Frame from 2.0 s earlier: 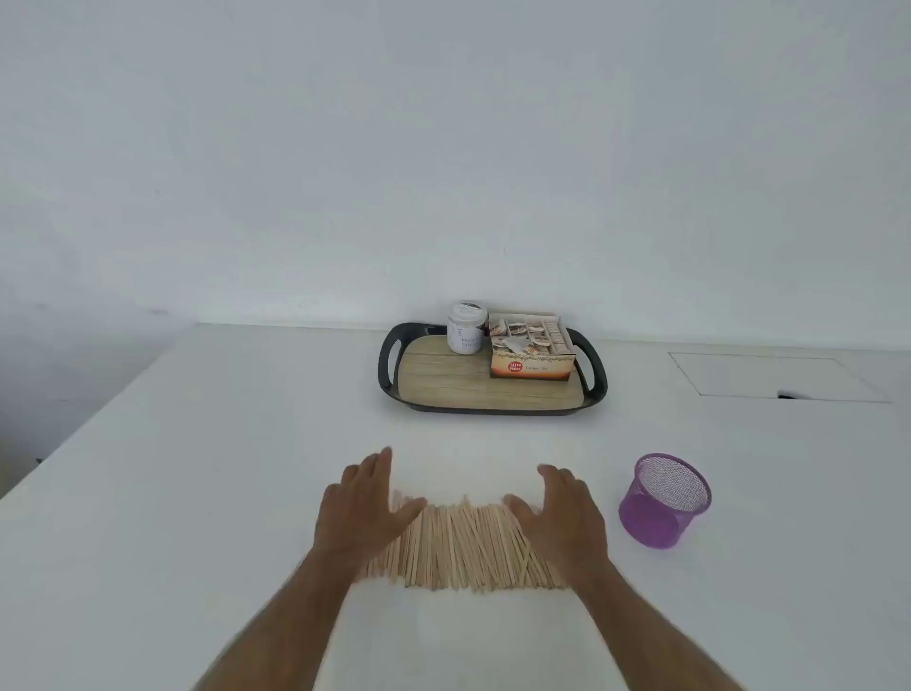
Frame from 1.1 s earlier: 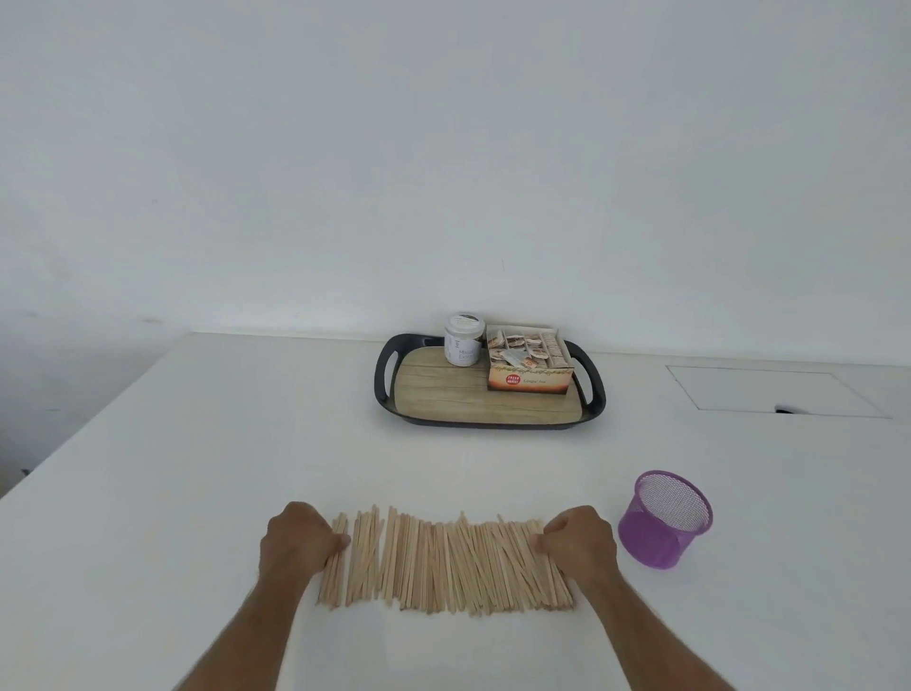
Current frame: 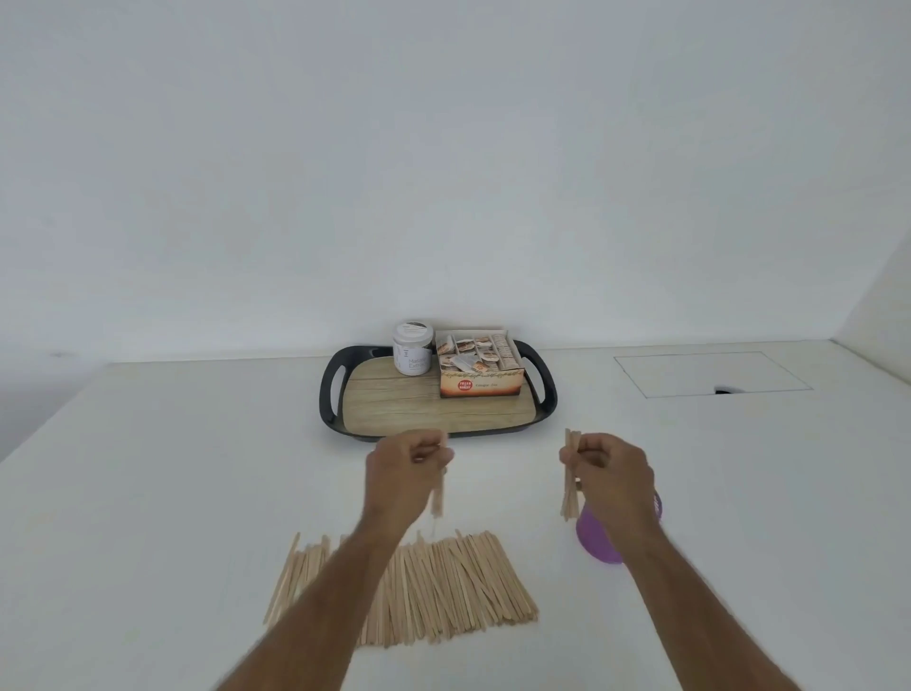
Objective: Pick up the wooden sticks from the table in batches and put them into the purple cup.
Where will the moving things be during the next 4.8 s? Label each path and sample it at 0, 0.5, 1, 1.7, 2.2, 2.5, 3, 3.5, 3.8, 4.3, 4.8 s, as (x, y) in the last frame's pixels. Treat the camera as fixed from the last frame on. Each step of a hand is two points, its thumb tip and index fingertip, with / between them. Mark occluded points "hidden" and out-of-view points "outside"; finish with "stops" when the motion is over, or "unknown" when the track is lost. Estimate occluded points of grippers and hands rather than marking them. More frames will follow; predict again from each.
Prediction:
bunch of wooden sticks: (438, 477) (602, 459) (624, 499) hidden hidden hidden hidden hidden hidden hidden hidden
bunch of wooden sticks: (571, 474) (643, 470) (638, 502) hidden hidden hidden hidden hidden hidden hidden hidden
bunch of wooden sticks: hidden hidden hidden hidden (463, 583) (457, 579) (456, 556) (507, 499) (570, 455) (613, 482) hidden
bunch of wooden sticks: hidden hidden hidden hidden (511, 577) (512, 577) (521, 549) (541, 505) (616, 460) (636, 477) hidden
left hand: (448, 453)/(447, 436) (601, 445)/(604, 439) (617, 480)/(621, 462) (500, 521)/(468, 514) (497, 583)/(460, 551) (470, 582)/(452, 562) (459, 550)/(454, 538) (517, 494)/(514, 482) (575, 456)/(577, 444) (612, 475)/(610, 466) (571, 462)/(558, 456)
right hand: (564, 451)/(570, 448) (638, 452)/(645, 450) (637, 476)/(646, 468) (529, 522)/(535, 518) (506, 578)/(515, 578) (518, 577)/(510, 574) (525, 556)/(526, 558) (544, 508)/(539, 496) (608, 452)/(607, 443) (632, 480)/(629, 474) (594, 479)/(590, 467)

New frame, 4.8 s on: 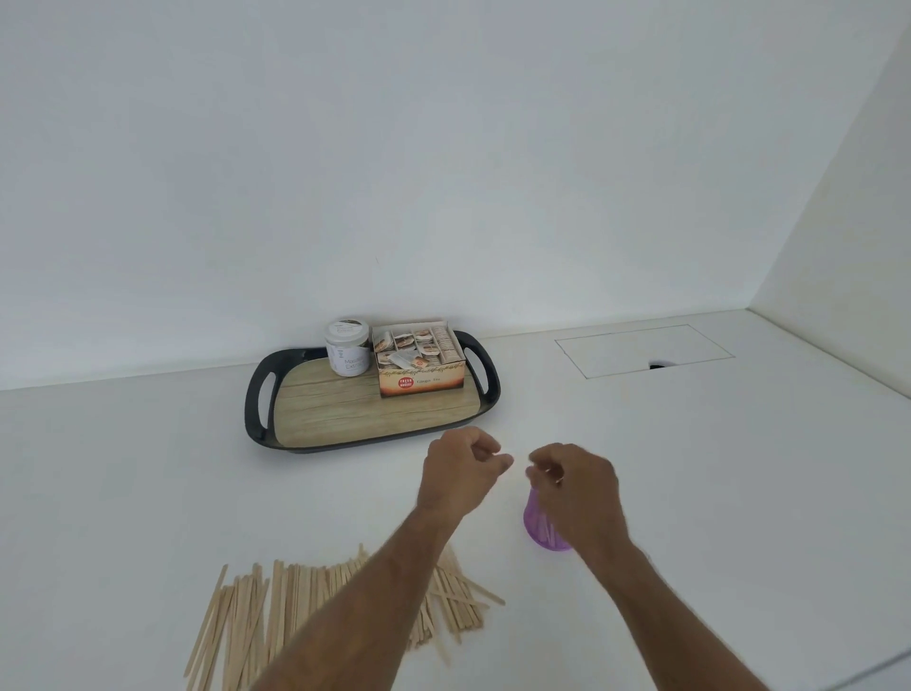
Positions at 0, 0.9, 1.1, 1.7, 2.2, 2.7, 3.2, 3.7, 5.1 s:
bunch of wooden sticks: hidden (408, 591) (408, 587) (407, 583) (402, 570) (432, 502) (548, 430) (551, 483) hidden
bunch of wooden sticks: hidden (457, 580) (461, 580) (471, 587) (476, 534) (530, 459) (587, 447) hidden hidden
left hand: (510, 456)/(498, 450) (434, 574)/(400, 546) (420, 572)/(399, 554) (405, 570)/(397, 561) (398, 555)/(396, 546) (436, 484)/(436, 473) (541, 412)/(546, 400) (546, 451)/(536, 427) (398, 566)/(397, 552)
right hand: (534, 471)/(530, 459) (450, 590)/(466, 583) (458, 585)/(460, 578) (479, 574)/(469, 577) (474, 534)/(470, 525) (532, 460)/(526, 453) (586, 452)/(578, 449) (580, 464)/(575, 451) (470, 574)/(459, 580)

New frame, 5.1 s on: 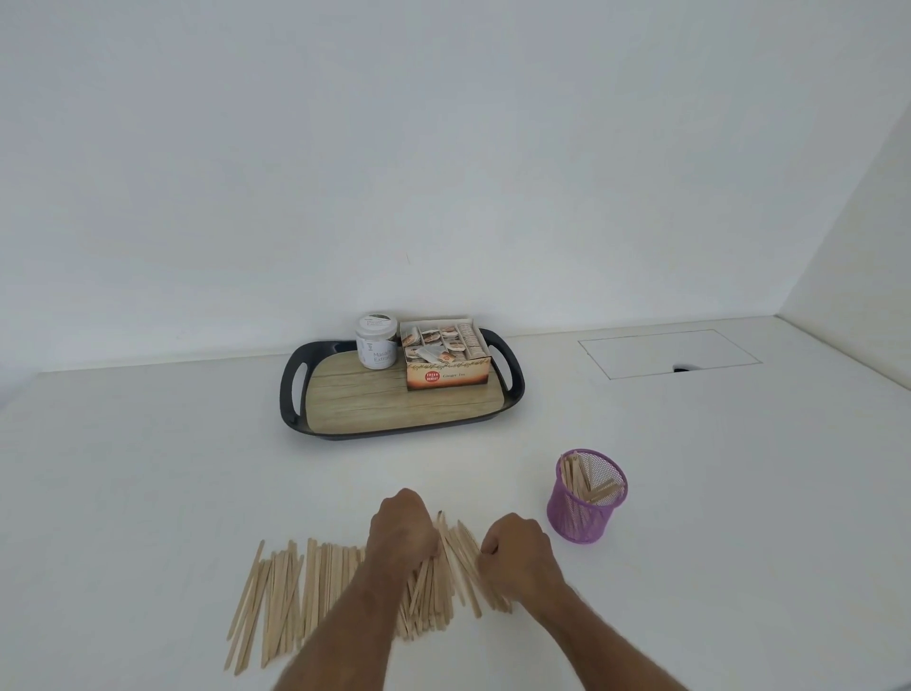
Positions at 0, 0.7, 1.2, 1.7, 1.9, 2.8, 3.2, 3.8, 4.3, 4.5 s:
bunch of wooden sticks: (426, 567) (443, 524) (528, 468) (586, 454) (584, 483) hidden hidden hidden hidden hidden
bunch of wooden sticks: (485, 566) (500, 533) (562, 462) (605, 455) hidden hidden hidden hidden hidden hidden
bunch of wooden sticks: hidden hidden hidden hidden hidden hidden (434, 577) (427, 572) (454, 514) (489, 480)
bunch of wooden sticks: hidden hidden hidden hidden hidden hidden (483, 570) (490, 567) (509, 501) (544, 463)
left hand: (426, 550)/(425, 536) (452, 511)/(449, 501) (533, 454)/(530, 445) (587, 446)/(589, 437) (575, 464)/(576, 440) (462, 533)/(434, 518) (449, 573)/(426, 544) (428, 566)/(424, 551) (462, 510)/(459, 497) (496, 477)/(494, 465)
right hand: (496, 561)/(485, 566) (499, 538)/(499, 537) (565, 462)/(558, 450) (602, 453)/(599, 447) (605, 462)/(599, 448) (475, 540)/(490, 527) (461, 574)/(488, 571) (499, 567)/(498, 574) (501, 503)/(499, 501) (535, 467)/(534, 470)

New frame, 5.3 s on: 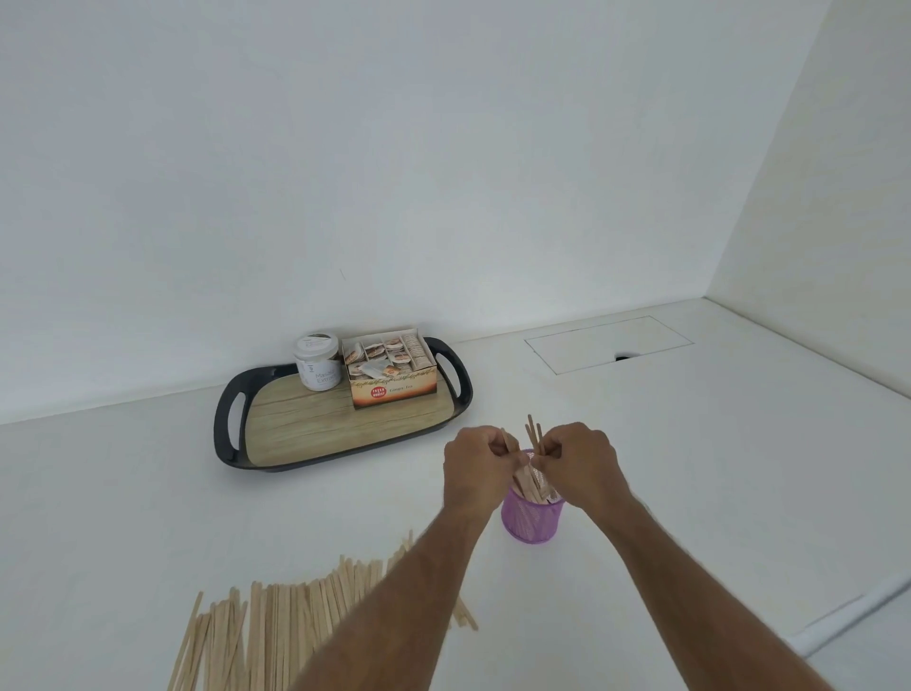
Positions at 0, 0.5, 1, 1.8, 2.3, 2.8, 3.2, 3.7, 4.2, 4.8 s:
bunch of wooden sticks: (538, 453) (528, 482) hidden hidden hidden hidden hidden hidden hidden hidden
bunch of wooden sticks: hidden hidden hidden (383, 594) (381, 566) (431, 497) (493, 449) (523, 478) hidden hidden
bunch of wooden sticks: hidden (450, 588) (450, 588) (445, 582) (445, 556) (489, 472) (541, 432) (536, 468) hidden hidden
left hand: (524, 461)/(519, 453) (486, 455)/(476, 446) (418, 546)/(390, 534) (395, 586)/(383, 572) (387, 555)/(382, 553) (441, 481)/(441, 469) (494, 439)/(492, 432) (526, 454)/(516, 438) (470, 467)/(460, 463) (396, 584)/(348, 556)
right hand: (536, 458)/(539, 466) (523, 455)/(518, 454) (420, 561)/(444, 545) (443, 574)/(446, 569) (451, 554)/(456, 563) (489, 467)/(480, 459) (538, 430)/(532, 419) (540, 456)/(535, 448) (496, 459)/(494, 449) (425, 579)/(468, 544)

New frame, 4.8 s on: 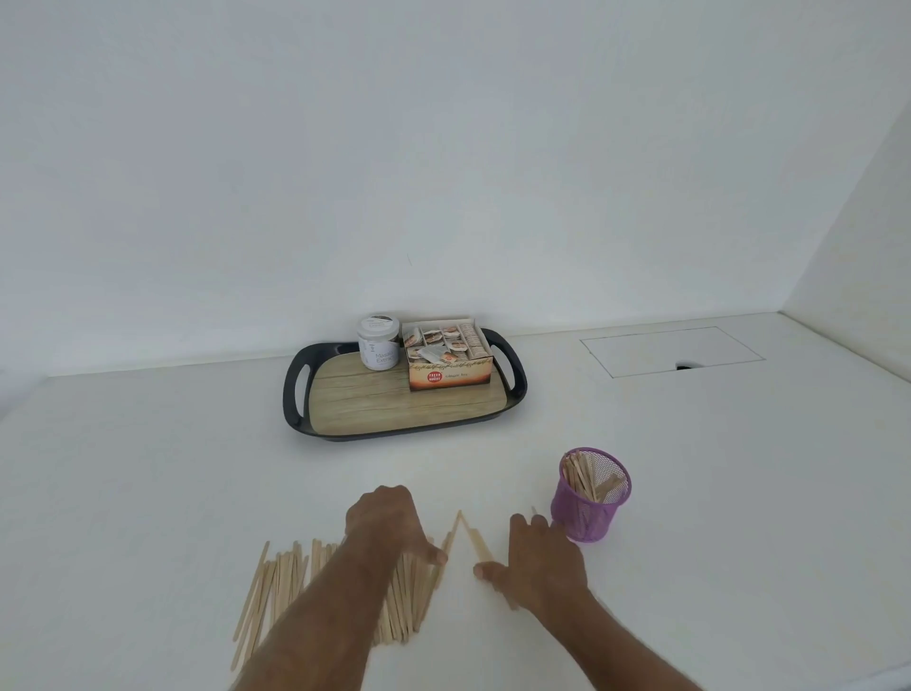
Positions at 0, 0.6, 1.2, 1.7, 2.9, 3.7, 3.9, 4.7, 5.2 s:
bunch of wooden sticks: hidden (414, 578) (410, 573) (410, 552) (440, 524) (551, 440) (583, 442) hidden hidden
few wooden sticks: (488, 560) (476, 557) (481, 555) (479, 558) (482, 569) (610, 413) (634, 412) hidden hidden
left hand: (447, 559)/(403, 528) (434, 570)/(408, 539) (416, 565)/(402, 532) (421, 532)/(415, 514) (450, 504)/(444, 488) (554, 427)/(551, 419) (580, 423)/(579, 415) (573, 429)/(570, 428) (448, 508)/(417, 510)
right hand: (474, 560)/(516, 533) (482, 551)/(489, 543) (493, 556)/(503, 558) (501, 555)/(498, 558) (493, 559)/(501, 563) (607, 414)/(607, 407) (623, 422)/(620, 402) (597, 447)/(592, 443) (453, 573)/(498, 559)

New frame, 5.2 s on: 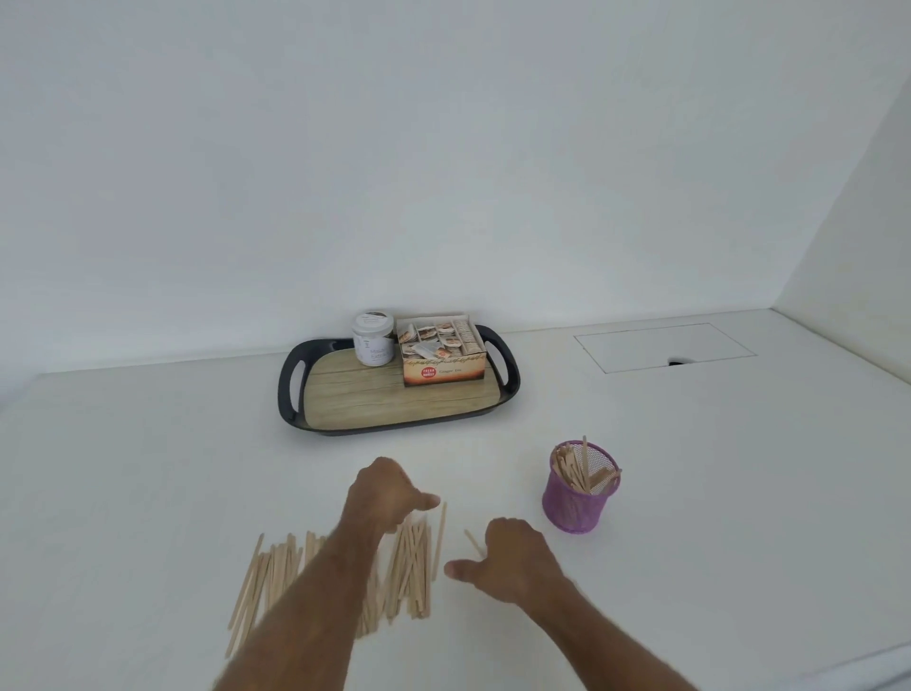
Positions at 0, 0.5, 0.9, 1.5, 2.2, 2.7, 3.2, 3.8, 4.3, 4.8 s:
bunch of wooden sticks: hidden (393, 574) (393, 572) (405, 520) (569, 414) (579, 460) hidden hidden hidden hidden
bunch of wooden sticks: hidden (426, 566) (440, 553) (477, 509) (593, 400) (591, 460) hidden hidden hidden hidden
bunch of wooden sticks: hidden hidden hidden hidden hidden hidden hidden (396, 564) (398, 560) (394, 533)
few wooden sticks: hidden hidden hidden hidden hidden hidden (448, 558) (448, 558) (446, 548) (449, 523)
left hand: (440, 500)/(409, 502) (420, 561)/(390, 544) (400, 559)/(393, 546) (407, 511)/(411, 502) (569, 413)/(568, 404) (584, 431)/(574, 414) (511, 414)/(509, 414) (427, 557)/(393, 531) (417, 558)/(397, 539) (393, 532)/(387, 535)
right hand: (444, 564)/(489, 551) (418, 576)/(443, 564) (464, 572)/(456, 573) (475, 522)/(475, 520) (587, 411)/(589, 409) (586, 436)/(593, 427) (554, 440)/(557, 439) (415, 567)/(451, 537) (449, 558)/(456, 559) (452, 533)/(457, 533)

